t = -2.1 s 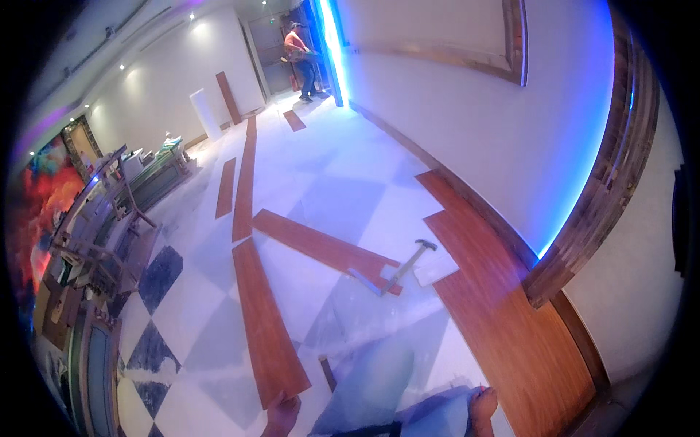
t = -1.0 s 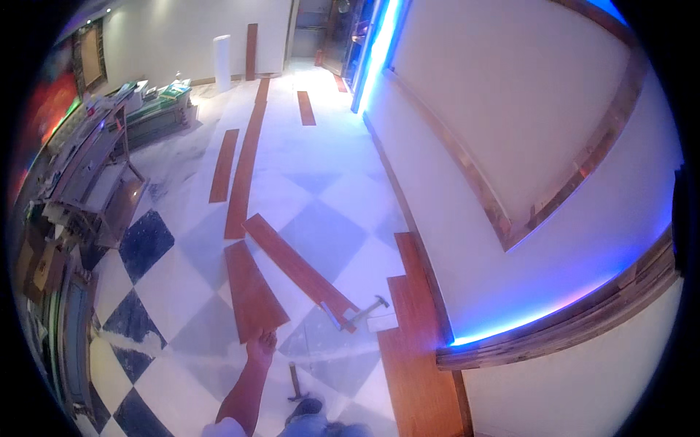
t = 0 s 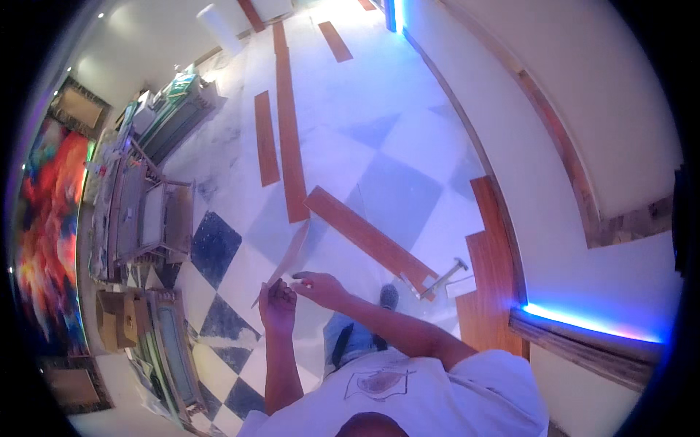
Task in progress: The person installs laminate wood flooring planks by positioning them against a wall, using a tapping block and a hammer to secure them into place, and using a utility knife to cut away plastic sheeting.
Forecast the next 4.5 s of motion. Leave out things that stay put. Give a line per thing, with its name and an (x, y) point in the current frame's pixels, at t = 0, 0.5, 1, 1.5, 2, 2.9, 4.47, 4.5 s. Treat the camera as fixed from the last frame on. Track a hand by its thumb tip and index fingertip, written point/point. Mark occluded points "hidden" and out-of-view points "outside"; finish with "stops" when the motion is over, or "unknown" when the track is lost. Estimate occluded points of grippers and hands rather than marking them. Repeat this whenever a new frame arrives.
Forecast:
long reddish-brown laminate plank: (288, 260) (273, 224) (273, 170) (359, 133) (387, 84) (437, 107) (453, 139) (453, 139)
orange utility knife: (299, 276) (272, 210) (250, 144) (421, 93) (469, 153) (456, 172) (459, 188) (459, 188)
left hand: (263, 288)/(276, 282) (268, 266)/(275, 258) (266, 213)/(278, 204) (305, 157)/(313, 157) (333, 72)/(339, 75) (416, 91)/(418, 92) (431, 117)/(434, 116) (432, 117)/(434, 116)
right hand: (295, 287)/(297, 277) (243, 238)/(264, 251) (243, 150)/(251, 161) (406, 92)/(404, 107) (460, 145)/(462, 153) (447, 169)/(458, 173) (458, 189)/(465, 189) (458, 189)/(465, 189)

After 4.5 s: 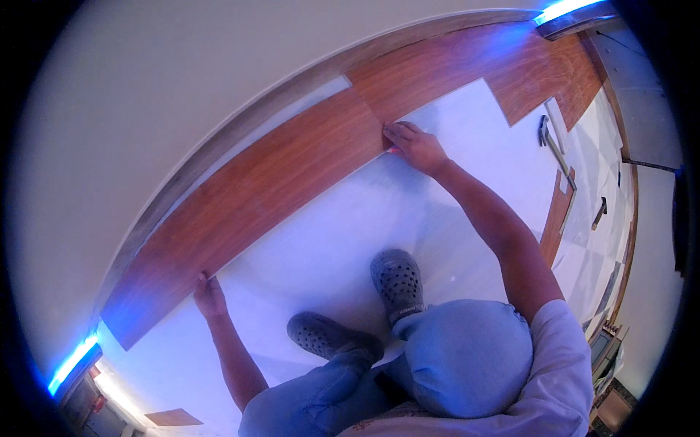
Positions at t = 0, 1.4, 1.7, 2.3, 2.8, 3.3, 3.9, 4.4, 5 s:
long reddish-brown laminate plank: (237, 202) (242, 186) (240, 186) (243, 183) (249, 187) (252, 176) (254, 182) (255, 189) (258, 177)
orange utility knife: (394, 150) (388, 139) (385, 139) (385, 138) (398, 177) (407, 179) stops
right hand: (393, 150)/(387, 130) (392, 136)/(381, 122) (390, 136)/(379, 122) (389, 136)/(380, 122) (401, 176)/(398, 158) (388, 87)/(403, 69) (379, 91)/(395, 71) (392, 62)/(405, 48) (376, 82)/(394, 62)

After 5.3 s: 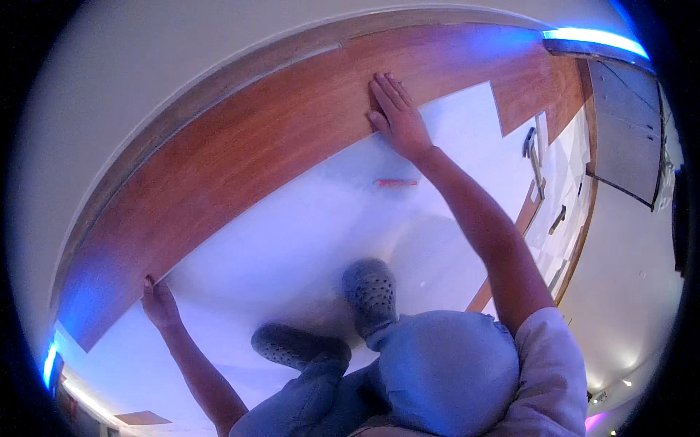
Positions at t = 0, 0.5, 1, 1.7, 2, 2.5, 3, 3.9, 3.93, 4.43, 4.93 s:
long reddish-brown laminate plank: (210, 169) (217, 160) (216, 159) (204, 162) (193, 181) (181, 192) (202, 174) (219, 157) stops
left hand: (146, 281)/(144, 269) (140, 281)/(135, 267) (141, 280)/(134, 264) (143, 270)/(141, 259) (146, 273)/(145, 264) (134, 283)/(138, 286) (144, 275)/(124, 293) (110, 295)/(118, 297) (110, 294)/(118, 296) (105, 312)/(108, 304) (108, 309)/(111, 306)
right hand: (372, 115)/(378, 82) (376, 135)/(373, 102) (375, 131)/(372, 101) (374, 130)/(372, 100) (376, 127)/(371, 97) (382, 127)/(379, 99) (388, 114)/(387, 92) (365, 68)/(395, 44) (364, 68)/(396, 44) (350, 78)/(386, 44) (351, 81)/(384, 44)

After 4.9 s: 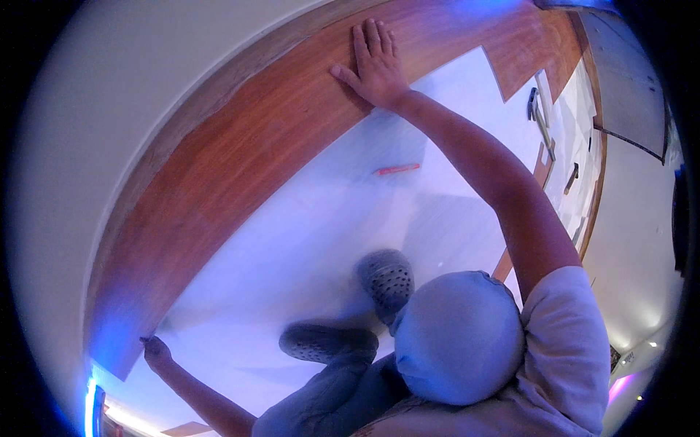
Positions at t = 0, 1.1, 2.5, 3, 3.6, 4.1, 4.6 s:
long reddish-brown laminate plank: (213, 178) (203, 183) (195, 180) (214, 166) (202, 185) (205, 185) (204, 179)
left hand: (139, 338)/(142, 334) (135, 322)/(132, 315) (147, 306)/(147, 297) (146, 312)/(147, 300) (150, 308)/(151, 300) (153, 307)/(153, 297) (146, 314)/(145, 303)
right hand: (331, 72)/(359, 26) (327, 89)/(345, 30) (360, 123)/(357, 100) (378, 121)/(376, 101) (366, 126)/(359, 104) (385, 118)/(373, 97) (381, 129)/(363, 105)

